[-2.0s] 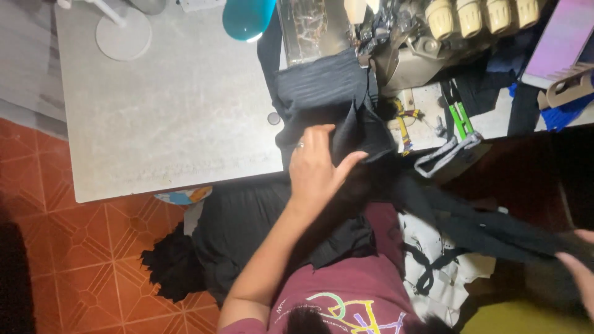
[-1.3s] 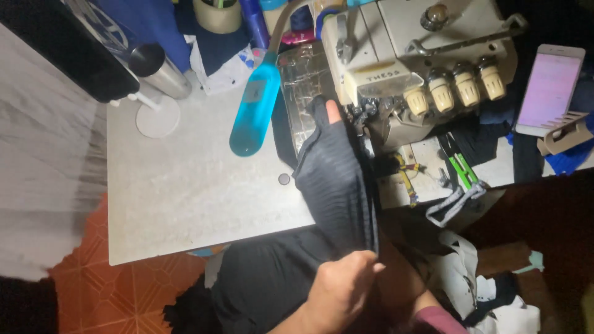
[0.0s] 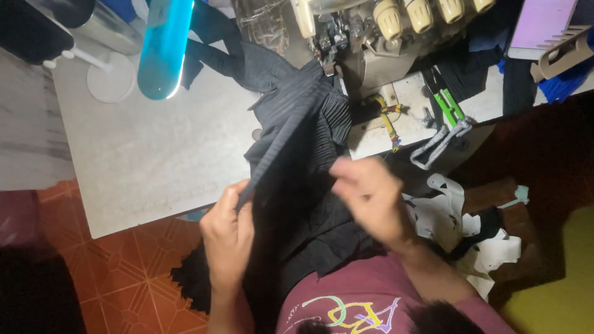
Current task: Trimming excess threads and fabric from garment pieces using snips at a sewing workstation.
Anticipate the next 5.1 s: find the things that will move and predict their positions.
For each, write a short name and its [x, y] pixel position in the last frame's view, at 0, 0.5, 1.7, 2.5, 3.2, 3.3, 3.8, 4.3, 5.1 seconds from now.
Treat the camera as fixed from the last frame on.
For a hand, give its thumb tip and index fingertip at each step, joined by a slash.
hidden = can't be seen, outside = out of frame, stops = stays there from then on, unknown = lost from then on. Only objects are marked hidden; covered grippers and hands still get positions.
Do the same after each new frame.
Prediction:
dark gray ribbed garment: [292, 135] [289, 138] [285, 144] [283, 190] [319, 195] [322, 200] [321, 186] [308, 170] [297, 130]
left hand: [248, 196]/[254, 184] [250, 196]/[254, 200] [231, 220]/[230, 208] [186, 329]/[177, 312] [342, 308]/[348, 286] [349, 299]/[355, 290] [356, 308]/[358, 293] [296, 223]/[298, 208] [268, 165]/[259, 135]
right hand: [333, 185]/[333, 173] [320, 156]/[344, 143] [331, 148]/[344, 126] [339, 289]/[357, 286] [356, 285]/[362, 275] [360, 286]/[362, 273] [373, 278]/[364, 274] [370, 310]/[364, 314] [350, 236]/[343, 227]

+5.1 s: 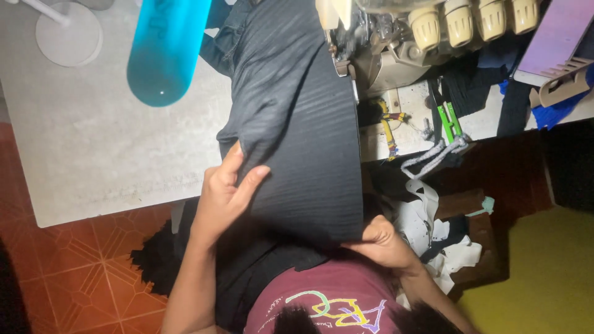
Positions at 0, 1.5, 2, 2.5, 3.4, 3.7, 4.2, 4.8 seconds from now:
dark gray ribbed garment: [297, 130] [286, 70] [282, 52] [294, 112] [261, 107] [293, 129] [284, 126] [284, 121]
left hand: [263, 167]/[256, 132] [325, 99]/[308, 60] [318, 55]/outside [281, 84]/[263, 44] [346, 117]/[356, 76] [292, 132]/[262, 76] [327, 192]/[308, 173] [253, 156]/[253, 163]
right hand: [341, 246]/[334, 237] [349, 115]/[336, 98] [360, 131]/[345, 118] [300, 139]/[300, 135] [321, 190]/[321, 183] [302, 218]/[299, 216] [319, 204]/[318, 204] [326, 200]/[329, 207]

